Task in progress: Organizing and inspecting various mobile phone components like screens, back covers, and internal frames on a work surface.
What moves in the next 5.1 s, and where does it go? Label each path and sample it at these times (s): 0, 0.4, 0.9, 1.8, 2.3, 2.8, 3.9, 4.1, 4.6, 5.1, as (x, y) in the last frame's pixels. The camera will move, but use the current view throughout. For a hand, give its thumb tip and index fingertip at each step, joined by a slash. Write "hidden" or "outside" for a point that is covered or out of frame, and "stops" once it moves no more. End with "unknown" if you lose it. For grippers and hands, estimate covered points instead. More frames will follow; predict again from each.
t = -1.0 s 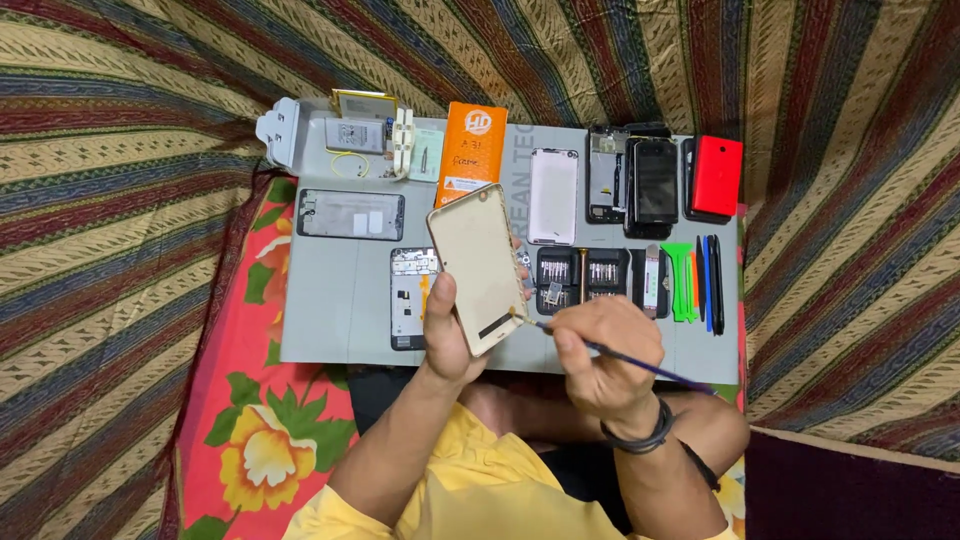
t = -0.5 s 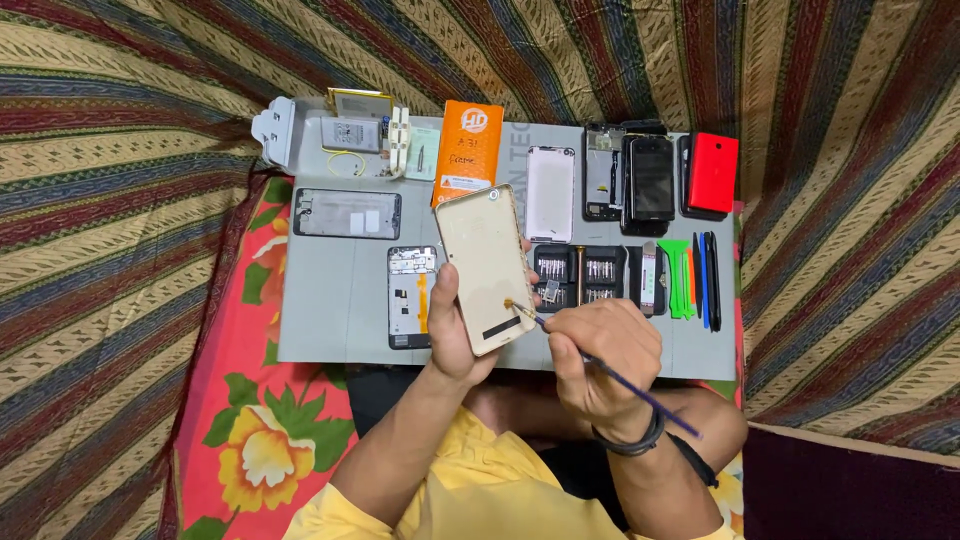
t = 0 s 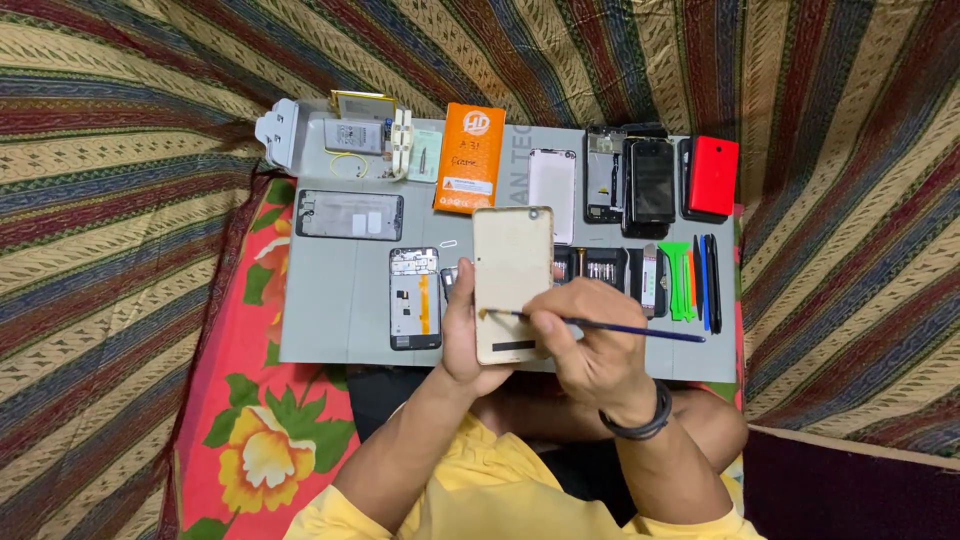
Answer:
gold phone back cover: (513, 285) (525, 297) (527, 299) (529, 300) (525, 298) (523, 297) (519, 297) (518, 297) (522, 301) (525, 302)
thin blue-handled paintbrush: (591, 324) (590, 317) (611, 301) (581, 326) (583, 325) (590, 320) (605, 320) (612, 317) (622, 316) (639, 318)
left hand: (456, 262)/(529, 247) (470, 273)/(531, 261) (474, 277)/(534, 264) (476, 280)/(537, 267) (475, 282)/(534, 269) (476, 280)/(534, 268) (469, 280)/(529, 274) (468, 274)/(532, 269) (480, 287)/(531, 273) (492, 298)/(527, 259)
right hand: (540, 304)/(524, 314) (542, 286)/(529, 278) (563, 273)/(539, 273) (540, 288)/(526, 272) (541, 287)/(525, 271) (551, 284)/(533, 266) (569, 283)/(548, 266) (576, 276)/(561, 261) (584, 279)/(564, 268) (598, 277)/(575, 270)

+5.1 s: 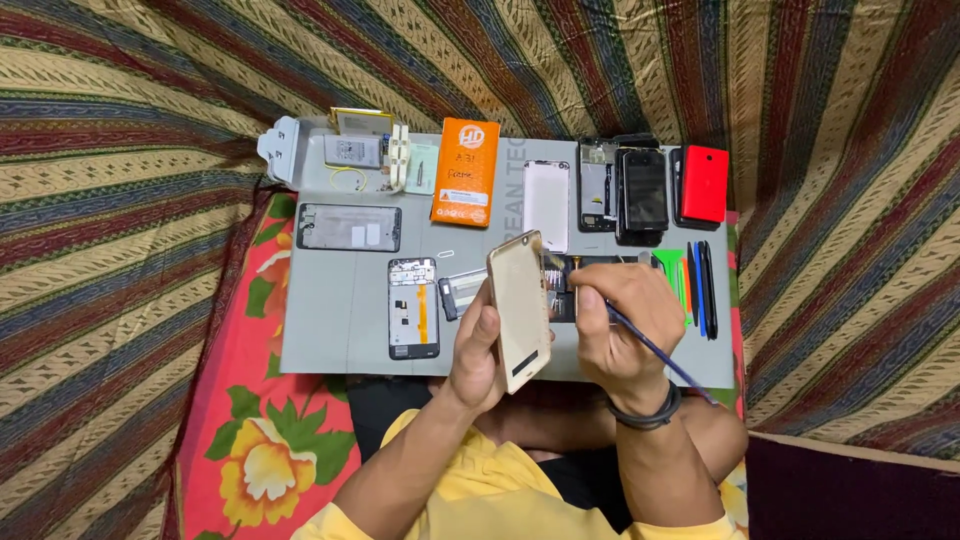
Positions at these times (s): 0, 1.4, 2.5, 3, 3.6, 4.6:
gold phone back cover: (519, 310) (516, 306) (509, 288) (509, 288) (510, 289) (469, 320)
thin blue-handled paintbrush: (626, 324) (606, 340) (617, 360) (620, 354) (622, 359) (623, 300)
left hand: (486, 307)/(521, 269) (494, 315)/(510, 261) (485, 300)/(508, 247) (484, 303)/(508, 248) (487, 317)/(511, 249) (441, 300)/(471, 295)
right hand: (585, 285)/(564, 278) (569, 303)/(551, 307) (576, 329)/(563, 345) (579, 326)/(564, 341) (577, 346)/(557, 358) (618, 310)/(607, 297)

